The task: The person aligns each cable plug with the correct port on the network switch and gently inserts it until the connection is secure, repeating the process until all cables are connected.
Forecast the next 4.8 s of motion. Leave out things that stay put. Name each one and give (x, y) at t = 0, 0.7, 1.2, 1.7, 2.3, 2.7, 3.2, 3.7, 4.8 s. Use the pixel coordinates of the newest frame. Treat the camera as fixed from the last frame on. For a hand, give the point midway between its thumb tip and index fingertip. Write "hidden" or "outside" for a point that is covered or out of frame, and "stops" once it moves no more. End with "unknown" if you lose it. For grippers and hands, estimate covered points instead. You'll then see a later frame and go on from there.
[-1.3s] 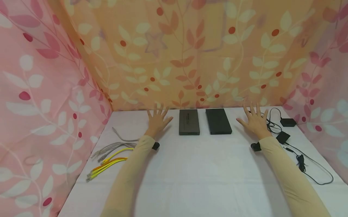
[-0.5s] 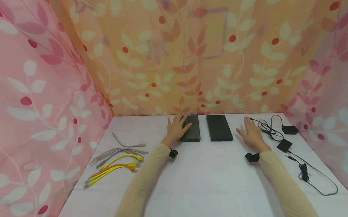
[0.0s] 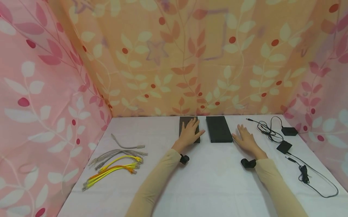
black network switch: (219, 129) (219, 129) (219, 129) (219, 130) (220, 132) (221, 134) (223, 136) (223, 137) hidden
left hand: (202, 126) (216, 137) (217, 139) (217, 140) (217, 141) (219, 144) stops
right hand: (236, 130) (229, 133) (226, 135) (226, 137) (226, 142) (225, 149) (224, 152) (221, 155) (249, 126)

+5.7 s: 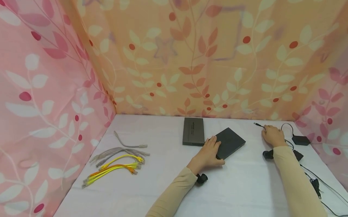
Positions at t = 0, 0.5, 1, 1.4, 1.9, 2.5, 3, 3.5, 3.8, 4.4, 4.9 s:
black power adapter with cord: (287, 141) (286, 141) (286, 142) (286, 144) (285, 148) (284, 149) (283, 149) (282, 150) (281, 151) stops
right hand: (266, 129) (261, 132) (258, 132) (257, 132) (254, 134) (253, 141) (252, 149) (250, 153) (249, 152) (247, 152) (246, 150)

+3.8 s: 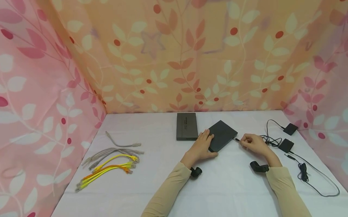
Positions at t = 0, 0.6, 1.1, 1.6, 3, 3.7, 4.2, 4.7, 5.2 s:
black network switch: (220, 136) (220, 136) (220, 136) (220, 136) (224, 140) (226, 142) stops
black power adapter with cord: (271, 140) (270, 139) (266, 135) (266, 136) (273, 143) stops
right hand: (241, 144) (239, 143) (238, 142) (237, 137) (234, 137) stops

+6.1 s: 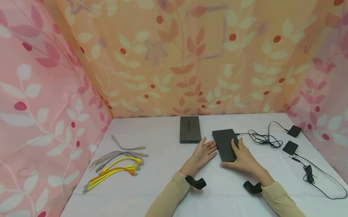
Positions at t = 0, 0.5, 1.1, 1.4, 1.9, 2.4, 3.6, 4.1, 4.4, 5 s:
black network switch: (227, 145) (226, 145) (222, 142) (221, 140) (218, 138) stops
right hand: (228, 152) (227, 152) (226, 149) (224, 146) (222, 144) (220, 144) (221, 145) (235, 141) (231, 151) (227, 141)

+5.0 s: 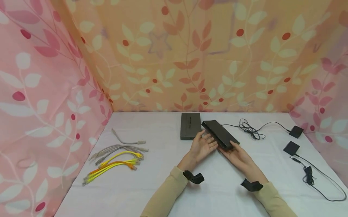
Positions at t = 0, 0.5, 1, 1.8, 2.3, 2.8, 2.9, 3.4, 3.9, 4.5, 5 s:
orange ethernet cable: (111, 165) (111, 165) (111, 165) (111, 165) (111, 165) (111, 165) (111, 165) (111, 165) (114, 165) (113, 162) (120, 155)
left hand: (208, 132) (208, 132) (210, 134) (196, 139) (180, 148) (160, 155) (155, 157) (134, 167) (129, 169) (129, 161) (133, 153)

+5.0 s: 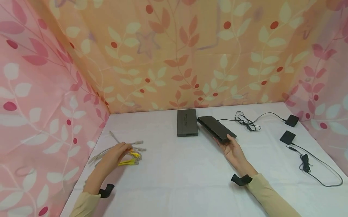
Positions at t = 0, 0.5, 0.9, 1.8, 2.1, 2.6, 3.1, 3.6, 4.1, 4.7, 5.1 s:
orange ethernet cable: (115, 156) (129, 153) (147, 151) (176, 150) (181, 149) (188, 147) (191, 147) (196, 149) (194, 149) (195, 146) (195, 145)
left hand: (129, 153) (143, 145) (161, 143) (189, 144) (196, 145) (202, 140) (207, 140) (215, 143) (216, 141) (215, 138) (215, 138)

